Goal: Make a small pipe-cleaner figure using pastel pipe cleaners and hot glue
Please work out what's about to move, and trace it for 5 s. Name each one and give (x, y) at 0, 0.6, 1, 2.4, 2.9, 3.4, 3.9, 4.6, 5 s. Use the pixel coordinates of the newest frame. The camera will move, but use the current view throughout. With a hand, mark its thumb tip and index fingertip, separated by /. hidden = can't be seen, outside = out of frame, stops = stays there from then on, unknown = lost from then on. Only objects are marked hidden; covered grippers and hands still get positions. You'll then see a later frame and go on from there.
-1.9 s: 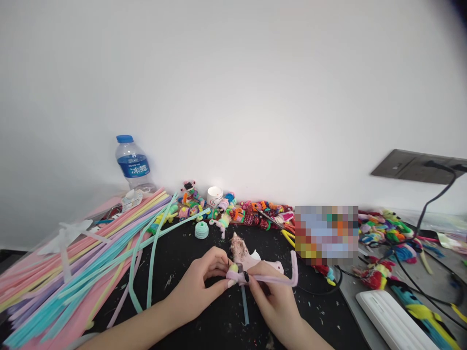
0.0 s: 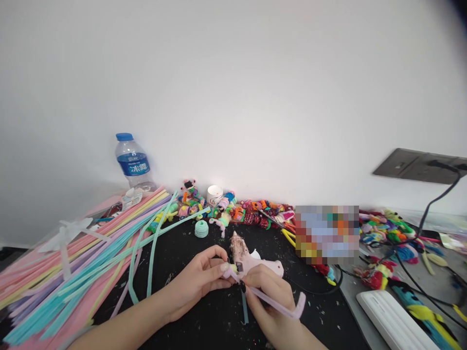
lilac pipe-cleaner piece with coiled end: (247, 284) (247, 281) (246, 288) (220, 240) (223, 243) (221, 240) (220, 239) (220, 239) (223, 243)
pink hot glue gun: (248, 259) (248, 259) (248, 259) (260, 261) (259, 262) (259, 262) (256, 265) (257, 264) (257, 261)
left hand: (231, 265)/(227, 263) (233, 279)/(230, 275) (237, 297)/(235, 293) (215, 244)/(214, 242) (217, 247)/(216, 244) (216, 246)/(215, 243) (216, 245)/(214, 242) (215, 244)/(214, 241) (217, 248)/(217, 243)
right hand: (249, 286)/(240, 292) (251, 281)/(246, 286) (251, 274)/(251, 291) (255, 273)/(252, 259) (252, 273)/(248, 262) (252, 275)/(247, 262) (248, 277)/(244, 267) (249, 276)/(248, 263) (249, 272)/(247, 262)

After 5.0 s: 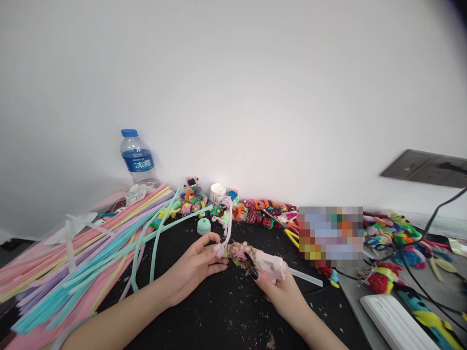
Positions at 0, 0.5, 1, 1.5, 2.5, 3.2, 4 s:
pink hot glue gun: (260, 261) (258, 265) (259, 265) (260, 264) (251, 272) (257, 268) (254, 269)
right hand: (252, 271)/(250, 261) (251, 276)/(250, 262) (253, 276)/(254, 262) (253, 275)/(254, 262) (249, 283)/(263, 292) (253, 277)/(256, 286) (250, 279)/(257, 290)

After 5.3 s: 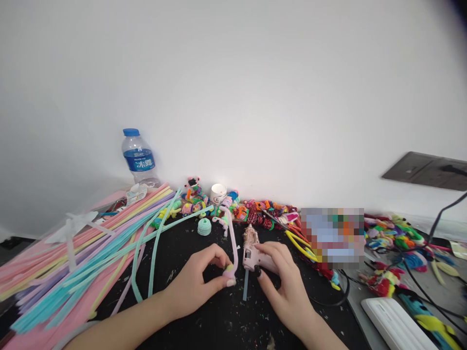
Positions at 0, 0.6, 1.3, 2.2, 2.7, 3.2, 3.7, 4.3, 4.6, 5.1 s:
lilac pipe-cleaner piece with coiled end: (235, 262) (246, 284) (242, 281) (243, 264) (239, 258) (231, 272) (229, 276) (236, 267) (236, 270) (238, 272)
left hand: (233, 278)/(227, 271) (234, 292)/(234, 287) (229, 257)/(223, 255) (227, 253)/(222, 251) (226, 253)/(221, 249) (228, 254)/(225, 249) (235, 261)/(230, 256) (235, 267)/(237, 258) (232, 263)/(236, 262) (234, 279)/(231, 267)
right hand: (262, 271)/(254, 249) (256, 284)/(252, 285) (249, 285)/(238, 284) (258, 282)/(263, 297) (258, 273)/(251, 259) (246, 287)/(232, 281) (237, 291)/(224, 286) (250, 281)/(244, 279) (250, 281)/(245, 280) (253, 274)/(251, 265)

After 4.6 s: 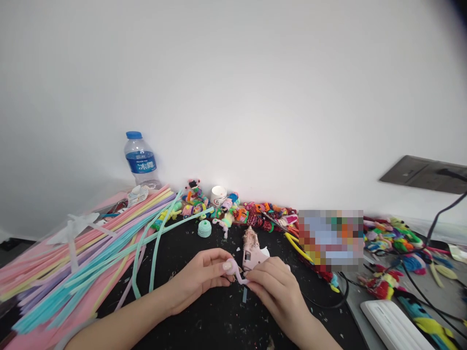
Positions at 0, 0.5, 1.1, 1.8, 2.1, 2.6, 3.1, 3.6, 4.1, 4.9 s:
lilac pipe-cleaner piece with coiled end: (236, 271) (238, 273) (236, 276) (235, 271) (233, 270) (231, 271) (230, 274) (232, 277) (232, 271) (244, 281)
left hand: (232, 264)/(236, 263) (234, 280)/(231, 268) (228, 274)/(234, 276) (230, 273)/(224, 267) (230, 264)/(220, 262) (229, 261)/(219, 261) (230, 265)/(221, 263) (235, 274)/(224, 271) (228, 256)/(223, 260) (240, 278)/(236, 269)
right hand: (250, 282)/(245, 280) (252, 275)/(251, 266) (248, 278)/(246, 279) (251, 274)/(246, 279) (252, 278)/(241, 279) (247, 285)/(234, 283) (243, 289)/(233, 293) (239, 290)/(235, 304) (246, 283)/(239, 277) (252, 274)/(256, 289)

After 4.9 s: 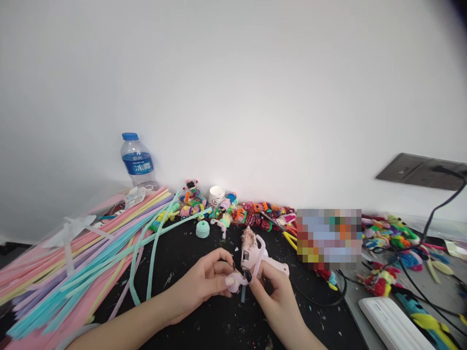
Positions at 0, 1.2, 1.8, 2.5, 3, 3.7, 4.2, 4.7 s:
lilac pipe-cleaner piece with coiled end: (242, 281) (242, 289) (244, 288) (246, 293) (234, 258) (224, 237) (225, 243) (225, 244)
pink hot glue gun: (255, 257) (255, 257) (255, 257) (255, 257) (255, 257) (271, 250) (261, 261) (261, 261)
left hand: (237, 278)/(233, 269) (238, 282)/(234, 276) (236, 297)/(233, 284) (238, 306)/(238, 298) (233, 273)/(229, 266) (218, 247)/(218, 242) (220, 251)/(220, 246) (220, 250)/(220, 247)
right hand: (250, 274)/(253, 289) (252, 284)/(251, 301) (252, 275)/(252, 293) (251, 274)/(259, 298) (268, 265)/(263, 247) (262, 261)/(259, 249) (252, 273)/(246, 265) (252, 271)/(245, 261)

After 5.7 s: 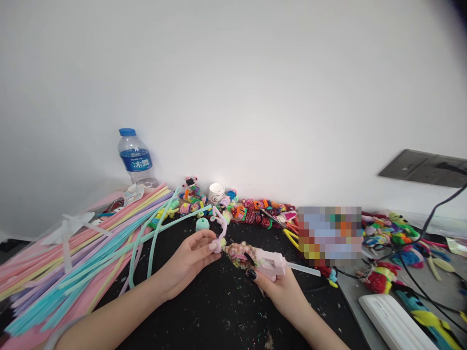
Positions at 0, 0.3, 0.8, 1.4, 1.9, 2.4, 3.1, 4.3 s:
lilac pipe-cleaner piece with coiled end: (222, 236) (221, 235) (218, 236) (217, 237) (214, 230) (230, 253) (242, 282) (231, 279)
left hand: (216, 242)/(216, 240) (215, 242)/(215, 239) (216, 241)/(216, 237) (215, 242)/(217, 238) (211, 236)/(212, 230) (228, 265)/(225, 259) (233, 284)/(233, 281) (231, 262)/(227, 263)
right hand: (251, 271)/(245, 262) (251, 272)/(245, 262) (251, 273)/(246, 265) (250, 274)/(247, 267) (253, 269)/(252, 272) (266, 269)/(257, 244) (253, 276)/(250, 284) (240, 286)/(229, 287)

